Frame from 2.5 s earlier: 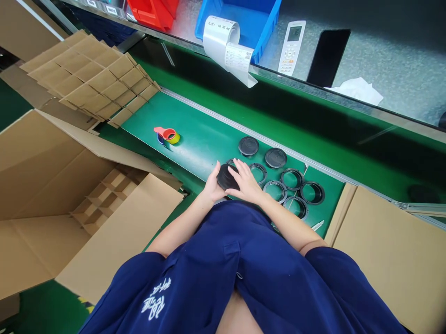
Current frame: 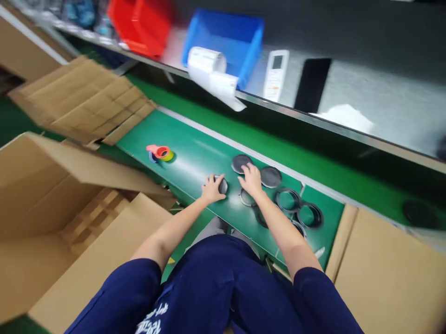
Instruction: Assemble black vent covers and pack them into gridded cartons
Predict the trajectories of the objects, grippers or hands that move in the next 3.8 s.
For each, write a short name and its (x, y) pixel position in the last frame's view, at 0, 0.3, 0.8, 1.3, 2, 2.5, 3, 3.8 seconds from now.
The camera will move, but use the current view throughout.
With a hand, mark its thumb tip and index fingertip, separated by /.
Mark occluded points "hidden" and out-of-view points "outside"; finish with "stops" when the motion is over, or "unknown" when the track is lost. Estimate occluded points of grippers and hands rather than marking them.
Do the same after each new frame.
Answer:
black round vent cover: (221, 186) (163, 215) (33, 259) (36, 243) (58, 238) hidden hidden outside
black round vent cover: (241, 164) (243, 169) (121, 230) (86, 221) (92, 221) (94, 214) stops
black round vent cover: (270, 176) (270, 176) (270, 176) (270, 176) (270, 176) (270, 176) (269, 176) (164, 217)
left hand: (229, 199)/(226, 177) (182, 227)/(173, 201) (46, 256)/(12, 258) (62, 236)/(45, 234) (74, 234)/(71, 232) unknown
right hand: (240, 179)/(243, 168) (228, 174)/(235, 157) (82, 246)/(78, 225) (70, 234)/(63, 222) (75, 232)/(77, 223) (76, 230)/(82, 228) (267, 176)/(276, 177) (144, 211)/(153, 205)

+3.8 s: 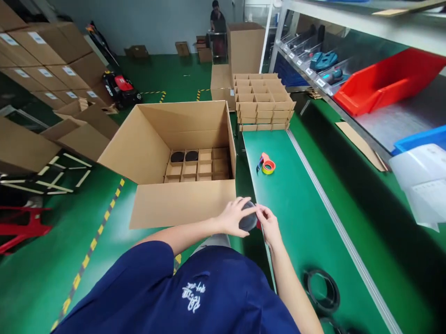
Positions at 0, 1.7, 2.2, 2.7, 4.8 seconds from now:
right hand: (258, 209)/(257, 205) (253, 197)/(257, 197) unknown

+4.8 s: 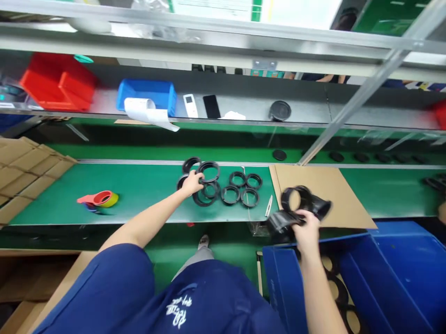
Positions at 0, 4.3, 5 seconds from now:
left hand: (201, 187)/(204, 180) (210, 184)/(207, 172) (191, 186)/(190, 177)

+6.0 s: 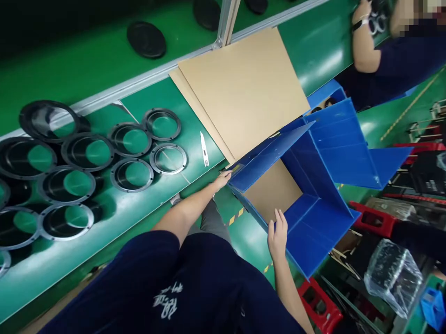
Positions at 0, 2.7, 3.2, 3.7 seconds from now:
flat cardboard sheet: (273, 190) (303, 215) (362, 241) hidden
right hand: (271, 223)/(275, 210) (315, 222)/(311, 218) (395, 310)/(379, 296) unknown

